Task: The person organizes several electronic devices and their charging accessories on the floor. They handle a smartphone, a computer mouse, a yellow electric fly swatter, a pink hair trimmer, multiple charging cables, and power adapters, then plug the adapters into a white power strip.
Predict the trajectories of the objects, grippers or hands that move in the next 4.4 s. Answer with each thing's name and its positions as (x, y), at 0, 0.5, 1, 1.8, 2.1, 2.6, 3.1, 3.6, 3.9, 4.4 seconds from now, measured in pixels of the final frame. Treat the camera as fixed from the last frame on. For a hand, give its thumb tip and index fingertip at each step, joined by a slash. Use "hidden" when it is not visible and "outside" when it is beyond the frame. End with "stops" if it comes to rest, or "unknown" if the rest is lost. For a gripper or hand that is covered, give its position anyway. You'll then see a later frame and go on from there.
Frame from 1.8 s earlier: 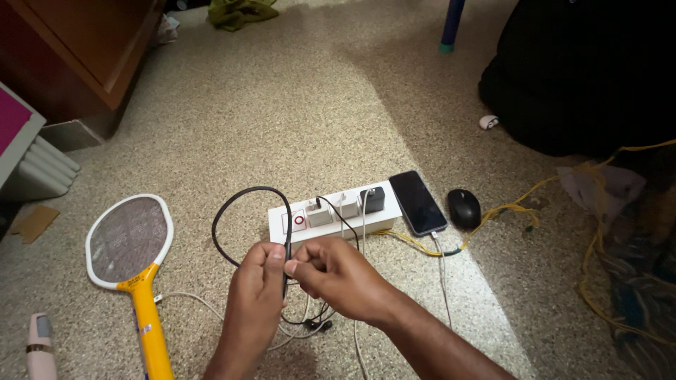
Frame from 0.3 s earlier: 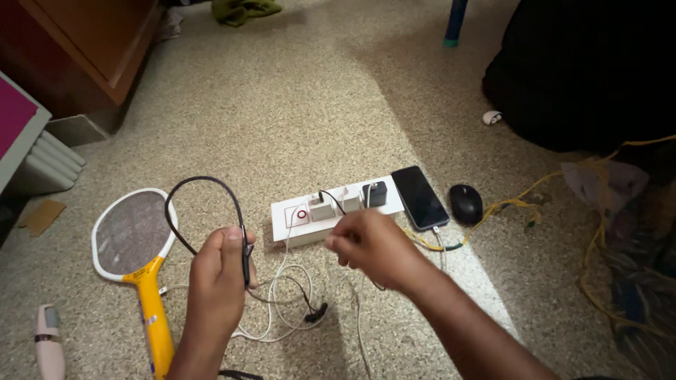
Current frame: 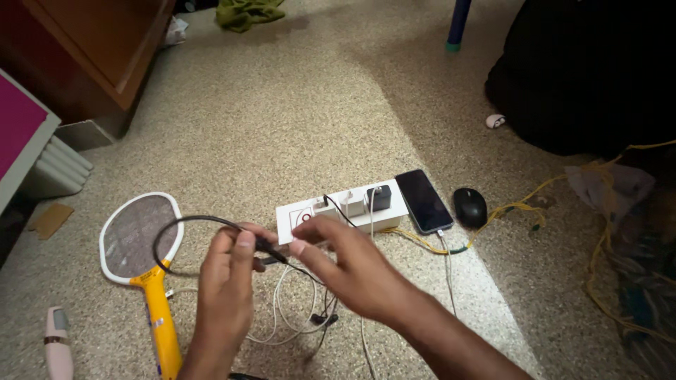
black neckband earphones: (235, 232) (220, 229) (81, 246) (115, 239) (129, 240) (279, 301) (297, 268) (295, 254) stops
black charging cable: (343, 216) (367, 260) (376, 258) stops
left hand: (246, 238)/(264, 237) (233, 231)/(250, 226) (7, 247)/(47, 245) (98, 229)/(129, 225) (118, 229)/(140, 232) (264, 259)/(283, 267) (270, 249)/(274, 229) (281, 255)/(280, 248) (264, 246)/(263, 240) (268, 251)/(276, 243)
right hand: (296, 251)/(298, 242) (287, 301)/(294, 306) (316, 302)/(320, 282) (291, 282)/(303, 232) (295, 315)/(301, 342) (292, 294)/(267, 322) (309, 237)/(285, 250) (311, 235)/(287, 252) (319, 220)/(331, 241) (311, 247)/(298, 225)

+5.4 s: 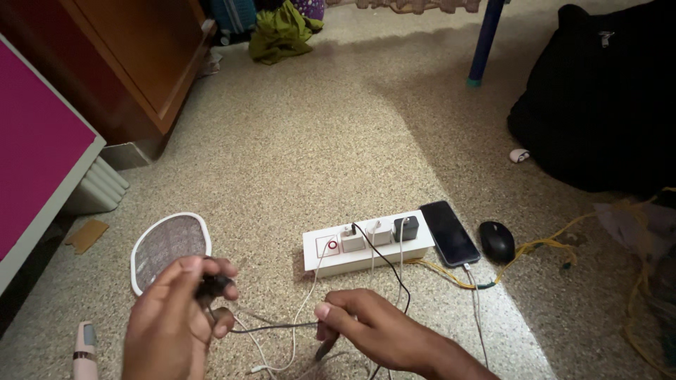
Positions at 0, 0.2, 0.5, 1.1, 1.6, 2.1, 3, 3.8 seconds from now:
black neckband earphones: (275, 322) (275, 336) (275, 321) (317, 359) (339, 359) (345, 332) (348, 316) (349, 317)
left hand: (195, 260)/(216, 269) (192, 267)/(210, 280) (187, 291)/(181, 316) (315, 298)/(326, 314) (319, 279)/(335, 286) (313, 273)/(313, 260) (306, 271)/(313, 269) (327, 283)/(305, 246)
right hand: (319, 306)/(324, 337) (326, 310)/(314, 327) (319, 327)/(303, 307) (308, 323)/(307, 329) (322, 308)/(310, 301) (334, 278)/(326, 263) (346, 266)/(350, 245) (337, 277)/(339, 260)

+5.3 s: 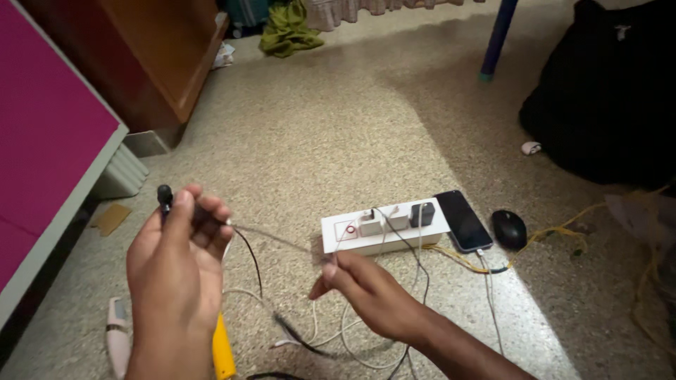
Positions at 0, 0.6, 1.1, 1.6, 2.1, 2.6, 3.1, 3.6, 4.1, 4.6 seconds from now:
black neckband earphones: (264, 290) (42, 333) (125, 355) (171, 298) stops
yellow electric fly swatter: (220, 343) (220, 343) (220, 343) (220, 343) (220, 343) (219, 259) (247, 188) hidden hidden hidden
white charging cable: (259, 301) (259, 301) (259, 301) (259, 301) (259, 301) (259, 301) (297, 279) (311, 311) (326, 285) (352, 290)
left hand: (184, 198)/(201, 195) (72, 217)/(98, 216) (140, 284)/(114, 282) (160, 337)/(121, 325) (195, 302)/(170, 305) (222, 296)/(207, 306) (224, 241)/(227, 258) (156, 246)/(200, 251) (251, 250)/(266, 257) (275, 247)/(286, 252)
right hand: (323, 267)/(319, 283) (116, 369)/(112, 363) outside/(183, 370) (251, 352)/(247, 337) (381, 313)/(368, 303) (379, 309)/(367, 291) (377, 310)/(369, 294) (400, 288)/(381, 264) (381, 335)/(356, 300) (344, 318)/(323, 279)

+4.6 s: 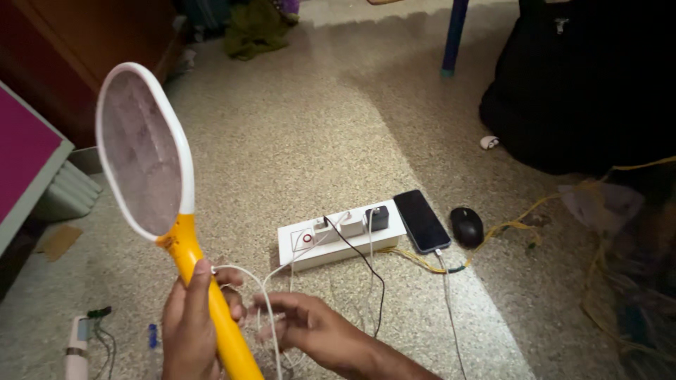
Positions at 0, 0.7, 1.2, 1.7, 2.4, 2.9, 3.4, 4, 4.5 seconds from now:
yellow electric fly swatter: (177, 234) (211, 237) (259, 242) (241, 237) (121, 302) (119, 314) (124, 314) (138, 313) (138, 313)
white charging cable: (269, 311) (289, 292) (309, 328) (305, 330) (315, 312) (312, 297) (323, 278) stops
white charging cable: (450, 306) (450, 306) (450, 306) (450, 306) (450, 306) (450, 306) (450, 306) (450, 306) (376, 274)
left hand: (200, 267)/(216, 271) (226, 276)/(251, 270) (261, 278)/(274, 280) (249, 273)/(272, 283) (148, 318)/(129, 333) (149, 330)/(123, 345) unknown
right hand: (278, 337)/(260, 296) (271, 288)/(271, 281) (282, 293)/(287, 295) (286, 285)/(286, 293) (316, 262)/(310, 278) (312, 298)/(307, 296) (344, 277)/(343, 271) (431, 304)/(432, 292) (390, 277)/(386, 272)

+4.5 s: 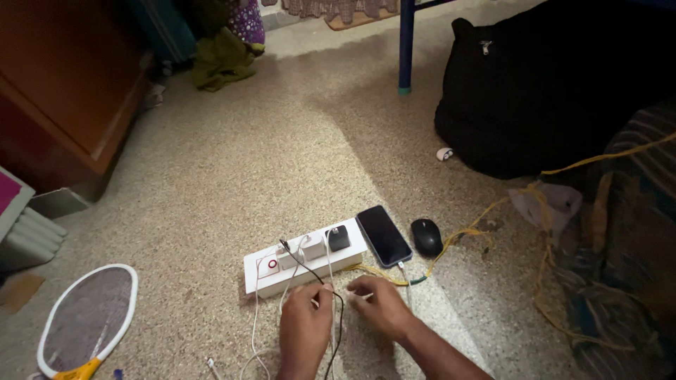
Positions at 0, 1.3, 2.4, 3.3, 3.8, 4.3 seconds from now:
black smartphone: (383, 235) (376, 229) (260, 257) (236, 274) (300, 292) (325, 311)
white charging cable: (333, 296) (338, 208) (293, 190) (272, 204) (354, 197) (354, 221)
left hand: (328, 285)/(326, 289) (300, 280)/(310, 271) (201, 241)/(266, 225) (161, 284)/(218, 242) (244, 254)/(305, 247) (282, 269)/(325, 269)
right hand: (351, 295)/(348, 291) (374, 252)/(393, 225) (268, 311)/(297, 232) (297, 284)/(295, 307) (395, 230)/(406, 215) (339, 251)/(345, 262)

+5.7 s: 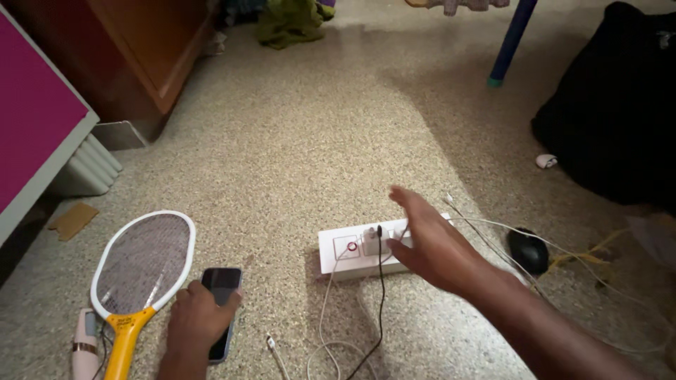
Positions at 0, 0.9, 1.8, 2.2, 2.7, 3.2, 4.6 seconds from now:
black smartphone: (220, 306) (213, 286) (194, 358) stops
white dual-port power adapter: (375, 242) (378, 244) (364, 244) (432, 275) outside outside (264, 271)
black charging cable: (381, 306) (381, 306) (334, 251) (320, 297) (323, 312) (526, 319) (306, 320)
white charging cable: (322, 311) (322, 311) (319, 242) (318, 264) (314, 277) (502, 282) (310, 310)
left hand: (236, 294)/(197, 294) (231, 290)/(192, 290) (313, 240)/(378, 273) (263, 224)/(269, 228) (183, 252)/(187, 248) (194, 256)/(209, 256) (260, 273)/(299, 264)
right hand: (395, 246)/(397, 200) (382, 252)/(381, 238) (357, 257)/(367, 233) (424, 287)/(427, 260) (668, 351)/(614, 303) outside (305, 328)/(332, 277)

